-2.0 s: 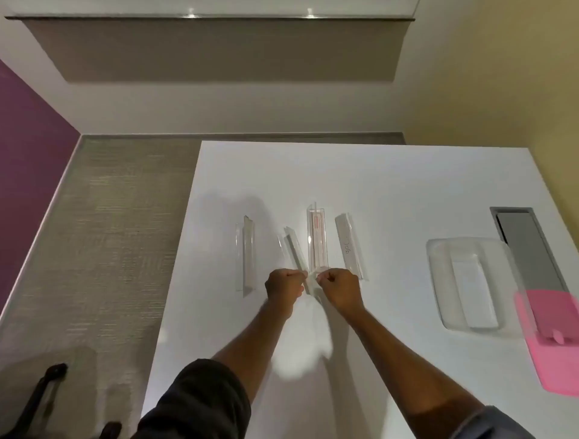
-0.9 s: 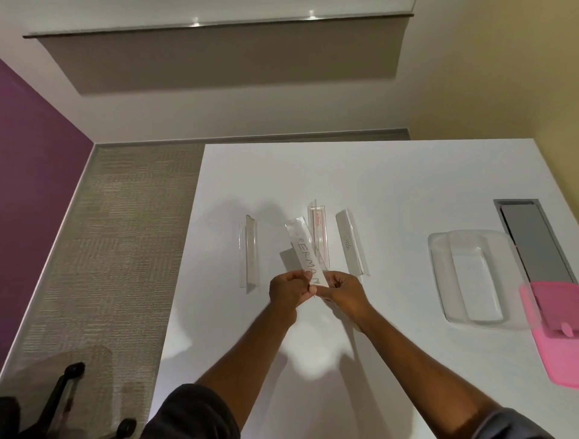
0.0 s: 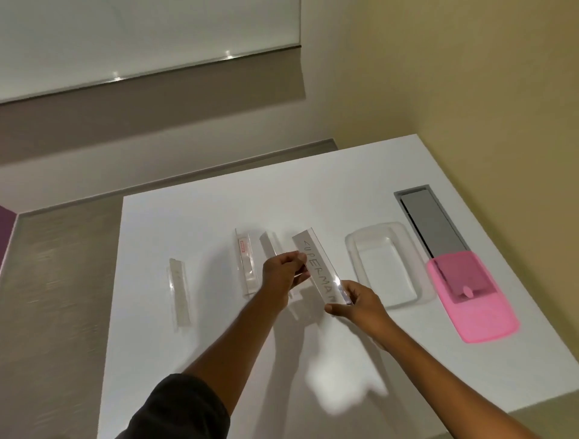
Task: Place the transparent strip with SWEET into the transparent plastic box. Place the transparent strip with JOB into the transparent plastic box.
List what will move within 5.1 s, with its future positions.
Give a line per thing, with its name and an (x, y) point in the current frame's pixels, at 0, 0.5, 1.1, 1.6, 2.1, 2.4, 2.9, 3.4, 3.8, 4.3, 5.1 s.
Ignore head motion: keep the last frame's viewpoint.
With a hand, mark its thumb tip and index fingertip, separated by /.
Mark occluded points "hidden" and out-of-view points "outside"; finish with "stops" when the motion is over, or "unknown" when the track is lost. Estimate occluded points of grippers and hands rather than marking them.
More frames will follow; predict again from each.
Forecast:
transparent strip labeled SWEET (handwriting resembles SUPERMAN): (321, 269) (376, 264) (385, 268) (371, 273) stops
transparent strip labeled JOB: (276, 253) (276, 253) (276, 253) (276, 253) (276, 253) (276, 253) (276, 253) (276, 253) (276, 253) (277, 260) (297, 261)
left hand: (302, 257)/(304, 259) (361, 247)/(362, 250) (364, 244)/(371, 249) (359, 248)/(364, 248) (361, 248)/(363, 249) (355, 252)/(358, 252) (303, 270)/(308, 268) (277, 284)/(280, 283) (277, 293)/(276, 283) (279, 294)/(282, 284) (300, 290)/(303, 285)
right hand: (324, 307)/(328, 288) (381, 280)/(381, 267) (387, 279)/(393, 269) (375, 283)/(387, 270) (371, 284)/(383, 274) (375, 276)/(388, 267) (354, 256)/(356, 248) (290, 279)/(297, 267) (282, 286)/(294, 277) (294, 284)/(298, 284) (308, 278)/(312, 274)

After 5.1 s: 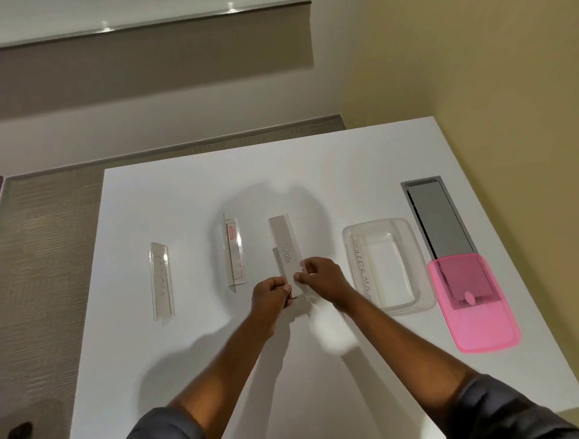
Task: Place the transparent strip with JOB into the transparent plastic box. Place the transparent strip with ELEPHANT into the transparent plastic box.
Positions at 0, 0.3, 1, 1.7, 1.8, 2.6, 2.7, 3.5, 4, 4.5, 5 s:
transparent strip labeled JOB: (288, 254) (322, 250) (381, 264) (367, 273) (367, 273) hidden hidden (357, 267) stops
left hand: (289, 287)/(292, 282) (319, 285)/(322, 280) (363, 283)/(362, 278) (358, 289)/(357, 283) (356, 289)/(356, 283) (300, 280)/(302, 276) (282, 279)/(283, 274) (227, 284)/(225, 272) (224, 284)/(226, 276) (227, 270)/(232, 268) (239, 266)/(242, 266)
right hand: (298, 275)/(302, 271) (328, 265)/(330, 256) (385, 281)/(391, 270) (367, 286)/(381, 274) (367, 285)/(380, 274) (344, 254)/(351, 244) (321, 256)/(327, 245) (229, 280)/(234, 268) (241, 273)/(236, 270) (259, 278)/(249, 270) (247, 283)/(256, 252)

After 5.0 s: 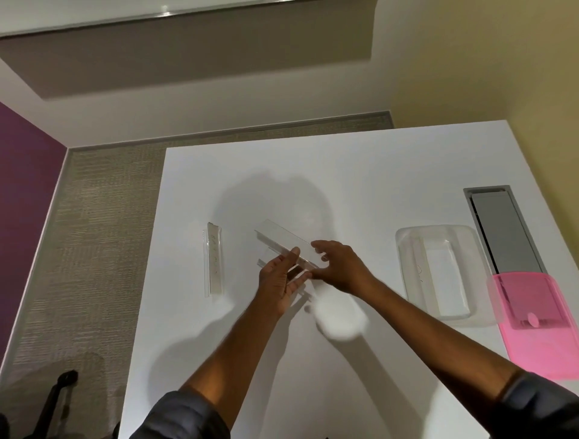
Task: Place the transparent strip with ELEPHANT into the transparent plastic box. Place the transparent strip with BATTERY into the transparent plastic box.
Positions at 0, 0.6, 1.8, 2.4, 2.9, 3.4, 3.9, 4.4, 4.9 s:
transparent strip labeled ELEPHANT: (290, 250) (318, 258) (450, 273) (443, 274) stops
left hand: (297, 255)/(297, 255) (302, 262)/(305, 263) (439, 302)/(438, 269) (427, 304)/(429, 267) (424, 301)/(426, 266) (367, 294)/(362, 274) (251, 295)/(250, 290) (215, 282)/(207, 282) (211, 282)/(210, 279)
right hand: (305, 273)/(313, 244) (348, 271)/(341, 260) (461, 302)/(471, 293) (456, 300)/(455, 295) (449, 298)/(455, 291) (400, 253)/(398, 256) (293, 279)/(292, 281) (238, 292)/(242, 292) (225, 282)/(229, 281)

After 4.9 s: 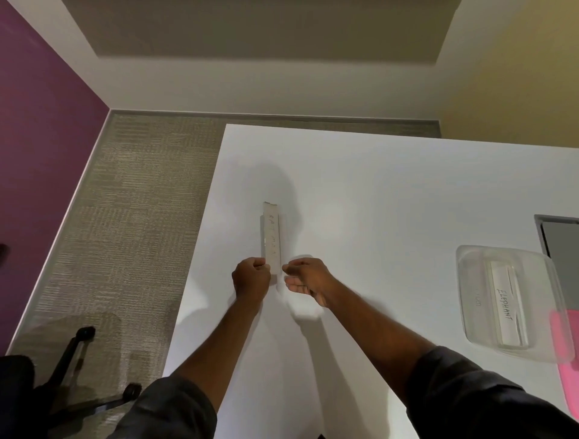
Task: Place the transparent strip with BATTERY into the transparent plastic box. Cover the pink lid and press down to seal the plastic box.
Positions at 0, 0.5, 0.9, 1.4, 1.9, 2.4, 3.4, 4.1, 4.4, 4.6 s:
transparent strip labeled BATTERY: (271, 242) (296, 231) (321, 245) (390, 263) (467, 282) (537, 298) (517, 300) (542, 302) stops
left hand: (265, 267)/(263, 264) (298, 262)/(295, 258) (314, 245)/(314, 244) (368, 253)/(369, 252) (447, 262)/(446, 260) (478, 298)/(475, 290) (492, 311)/(482, 310) (512, 302)/(515, 314) (560, 326)/(560, 336) (569, 333)/(568, 344)
right hand: (284, 270)/(287, 270) (303, 257)/(304, 254) (351, 275)/(349, 267) (418, 300)/(420, 290) (494, 325)/(491, 308) (532, 330)/(564, 343) (521, 333)/(524, 327) outside outside (573, 373)/(574, 372)

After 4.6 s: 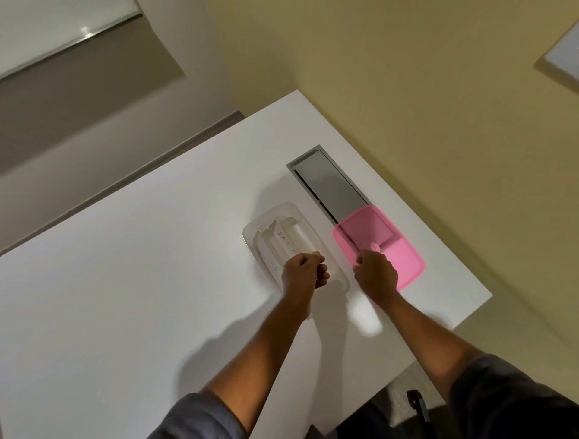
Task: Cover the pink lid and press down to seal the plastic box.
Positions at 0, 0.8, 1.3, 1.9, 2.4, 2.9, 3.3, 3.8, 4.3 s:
pink plastic lid: (378, 248) (374, 230) (336, 220) (318, 223) (294, 246) (292, 251) stops
left hand: (315, 257)/(321, 264) (323, 257)/(328, 261) (322, 243)/(325, 240) (286, 251)/(286, 250) (264, 268)/(261, 266) (264, 272)/(259, 270) stops
right hand: (359, 270)/(359, 269) (377, 245)/(375, 250) (368, 218)/(355, 212) (356, 204)/(349, 201) (323, 238)/(323, 227) (320, 242)/(322, 232) (320, 245)/(323, 234) (323, 242)/(322, 250) (320, 234)/(328, 254)

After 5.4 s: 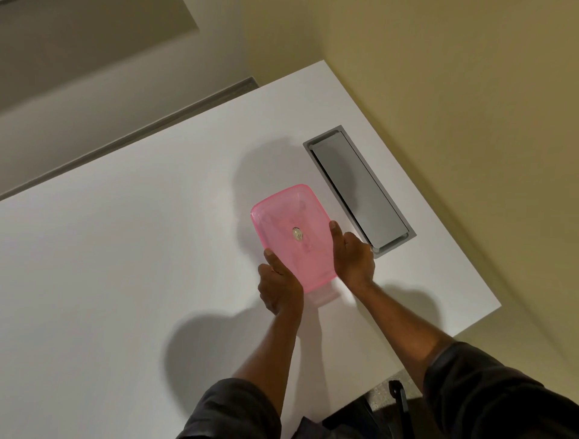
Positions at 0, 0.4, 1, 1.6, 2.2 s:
left hand: (264, 252)/(277, 270) (265, 253)/(280, 269) (243, 203)/(246, 222) (237, 193)/(249, 209) (252, 200)/(248, 197)
right hand: (335, 224)/(339, 250) (340, 224)/(336, 254) (310, 189)/(319, 206) (298, 167)/(304, 185) (296, 174)/(300, 183)

